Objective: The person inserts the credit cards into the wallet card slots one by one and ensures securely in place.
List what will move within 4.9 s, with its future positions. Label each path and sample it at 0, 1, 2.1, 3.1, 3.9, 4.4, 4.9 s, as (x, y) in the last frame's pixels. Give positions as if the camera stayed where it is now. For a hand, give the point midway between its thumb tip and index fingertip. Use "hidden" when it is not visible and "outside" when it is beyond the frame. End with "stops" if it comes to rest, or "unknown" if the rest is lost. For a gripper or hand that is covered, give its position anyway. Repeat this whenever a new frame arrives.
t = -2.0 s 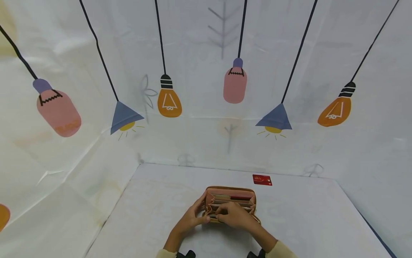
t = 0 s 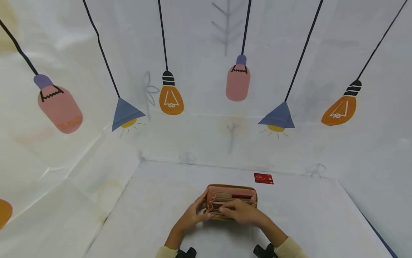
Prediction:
right hand: (220, 215) (265, 174) (265, 179) (265, 182) (269, 187) stops

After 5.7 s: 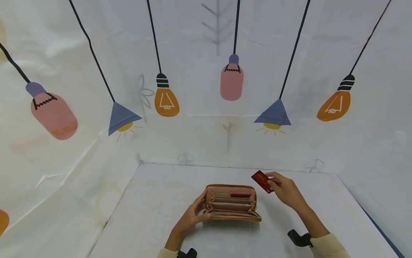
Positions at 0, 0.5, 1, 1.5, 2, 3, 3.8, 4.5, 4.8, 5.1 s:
red credit card: (263, 181) (248, 192) (231, 202) (229, 203) (233, 206) (242, 210) (241, 215) stops
right hand: (268, 181) (253, 193) (237, 203) (235, 205) (238, 208) (247, 212) (249, 218) (247, 220) (245, 219) (247, 208)

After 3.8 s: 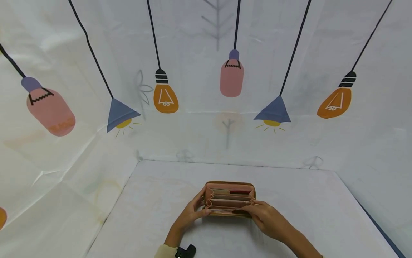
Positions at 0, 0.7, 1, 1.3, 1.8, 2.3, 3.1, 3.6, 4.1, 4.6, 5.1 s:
right hand: (248, 215) (246, 217) (245, 216) (246, 205) (249, 203) (249, 208) (247, 208) (248, 205) (247, 202) (247, 204) (247, 207)

